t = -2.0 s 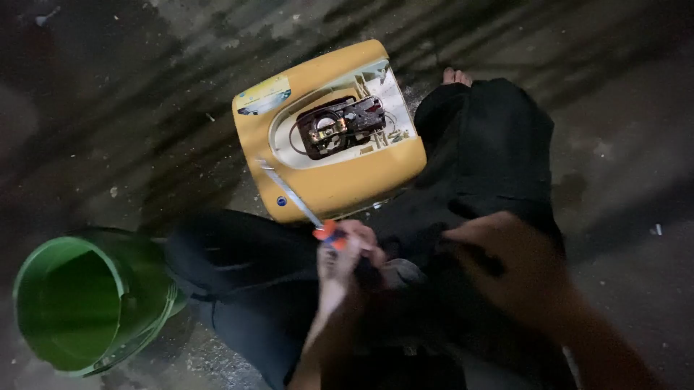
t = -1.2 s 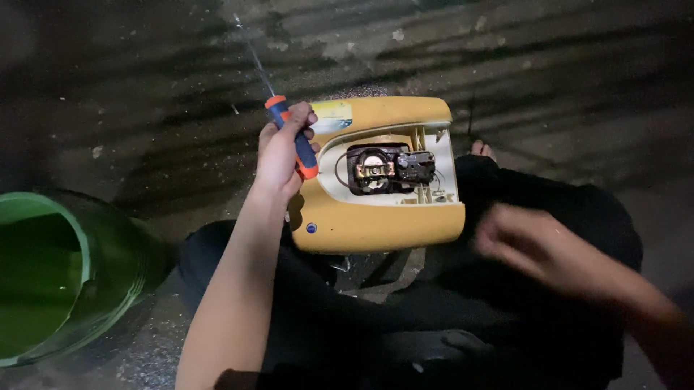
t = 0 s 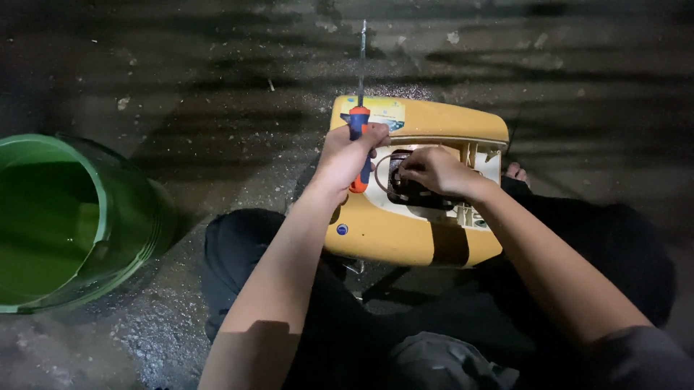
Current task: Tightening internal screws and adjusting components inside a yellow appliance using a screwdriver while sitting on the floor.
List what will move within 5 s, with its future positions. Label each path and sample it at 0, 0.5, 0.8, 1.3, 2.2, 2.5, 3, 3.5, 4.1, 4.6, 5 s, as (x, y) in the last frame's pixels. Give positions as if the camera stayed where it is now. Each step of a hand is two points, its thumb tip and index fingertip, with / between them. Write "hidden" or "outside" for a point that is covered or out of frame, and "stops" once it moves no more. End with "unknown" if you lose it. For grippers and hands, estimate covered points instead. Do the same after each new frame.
orange and blue screwdriver: (359, 115) (394, 154) (395, 149) (380, 127) (401, 152) stops
left hand: (384, 126)/(383, 134) (402, 172)/(399, 177) (398, 171)/(397, 176) (395, 150)/(394, 152) (401, 169)/(393, 173) (406, 169)/(398, 173) (404, 169)/(397, 170) (406, 172)/(402, 175) (410, 167)/(401, 165) (406, 169)/(397, 166) (407, 171)/(395, 166)
right hand: (401, 175)/(400, 171) (405, 176)/(403, 174) (407, 184)/(407, 176) (393, 181)/(395, 174) (406, 181)/(405, 176) (407, 184)/(408, 178) (414, 186)/(413, 185) (416, 183)/(416, 181) (412, 180)/(413, 178) stops

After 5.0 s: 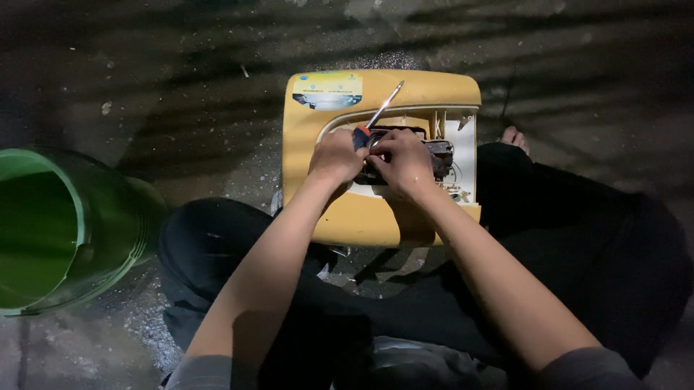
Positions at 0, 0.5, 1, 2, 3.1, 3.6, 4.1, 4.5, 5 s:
orange and blue screwdriver: (362, 132) (358, 130) (319, 158) (328, 164) hidden hidden (401, 115) hidden hidden
left hand: (365, 150)/(355, 146) (362, 145)/(357, 147) (307, 164)/(310, 158) (311, 168)/(307, 171) (400, 75)/(382, 78) (433, 116)/(384, 77) (412, 119)/(385, 106) (403, 126)/(388, 104) (409, 129)/(390, 103)
right hand: (374, 160)/(372, 156) (368, 159)/(368, 154) (370, 161)/(369, 155) (369, 161)/(366, 155) (367, 146)/(394, 155) (363, 159)/(361, 152) (365, 158)/(359, 146) (370, 160)/(359, 141) (375, 158)/(358, 134)

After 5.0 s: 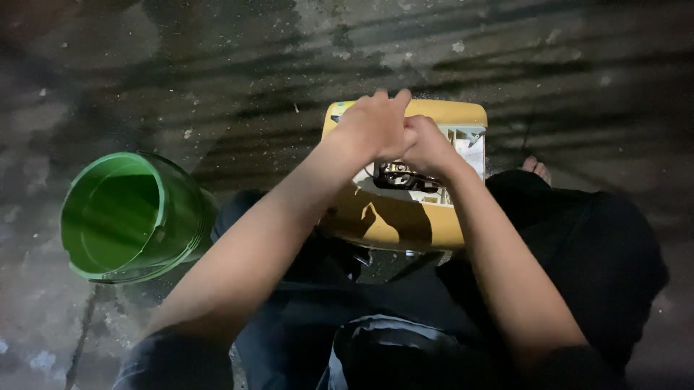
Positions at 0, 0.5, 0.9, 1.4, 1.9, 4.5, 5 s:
right hand: (385, 150)/(374, 132) (379, 153)/(386, 144) (377, 159)/(382, 145) (385, 165)/(387, 145) (392, 168)/(390, 143) (606, 367)/(592, 368) (517, 326)/(521, 332)

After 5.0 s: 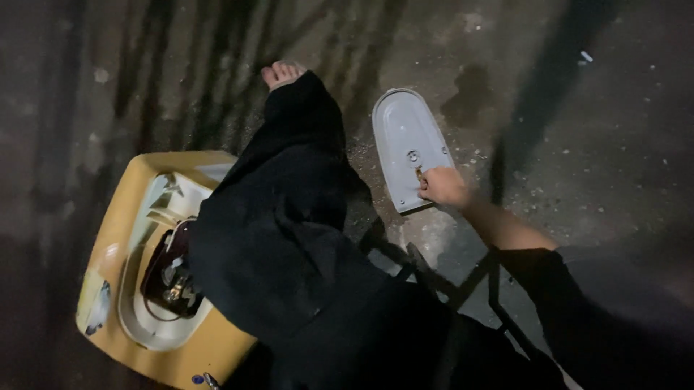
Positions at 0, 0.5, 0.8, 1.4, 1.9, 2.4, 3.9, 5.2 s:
orange and blue screwdriver: hidden outside outside (114, 337) (128, 284) (114, 313) outside outside
right hand: (420, 192)/(428, 190) (412, 197)/(417, 200) (419, 187)/(423, 191) unknown

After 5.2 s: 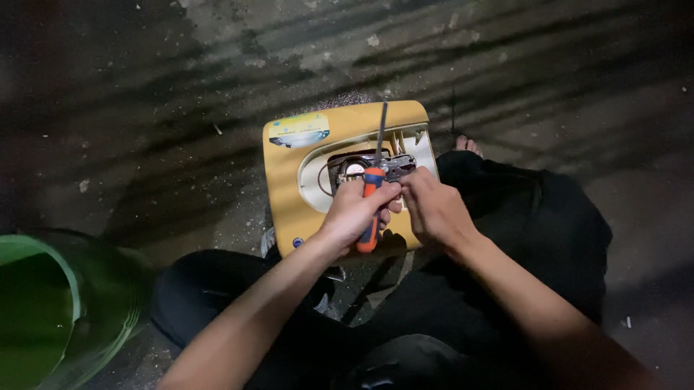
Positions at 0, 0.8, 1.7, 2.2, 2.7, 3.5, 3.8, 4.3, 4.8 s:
orange and blue screwdriver: (374, 175) (394, 182) (389, 188) (391, 186) (384, 180) (416, 198) (417, 185) (431, 197) (433, 197)
small metal screw: hidden (442, 165) (439, 171) (434, 179) (408, 203) (433, 213) (448, 165) (435, 162) (435, 164)
left hand: (398, 184)/(396, 196) (399, 198)/(394, 189) (391, 207)/(386, 195) (400, 199)/(389, 197) (405, 198)/(403, 203) (430, 212)/(427, 219) (422, 193)/(422, 203) (435, 214)/(427, 190) (434, 217)/(431, 189)
right hand: (401, 191)/(399, 187) (448, 166)/(447, 160) (442, 170)/(444, 167) (436, 178)/(439, 175) (409, 204)/(413, 198) (436, 219)/(433, 207) (452, 169)/(451, 161) (434, 169)/(435, 160) (434, 170)/(435, 161)

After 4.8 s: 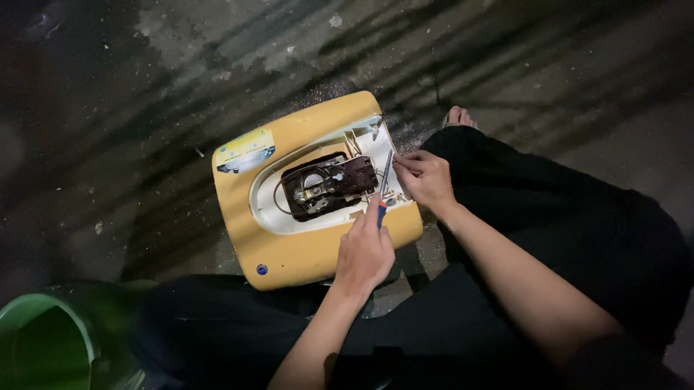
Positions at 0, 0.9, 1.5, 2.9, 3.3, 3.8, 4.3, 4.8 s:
orange and blue screwdriver: (382, 204) (385, 204) (381, 204) (382, 208) (381, 208) (374, 203) (517, 321) (337, 286)
small metal screw: (394, 158) (394, 159) (394, 158) (394, 159) hidden hidden hidden (363, 258)
left hand: (382, 227)/(380, 194) (385, 228)/(382, 192) (383, 228)/(378, 193) (382, 230)/(377, 197) (380, 229)/(375, 198) (374, 229)/(364, 193) (514, 353)/(516, 308) (363, 289)/(356, 284)
right hand: (394, 165)/(392, 155) (395, 165)/(393, 156) (394, 165)/(393, 156) (395, 167)/(395, 156) (390, 170)/(394, 152) (394, 165)/(400, 156) (573, 331)/(585, 329) (369, 268)/(365, 259)

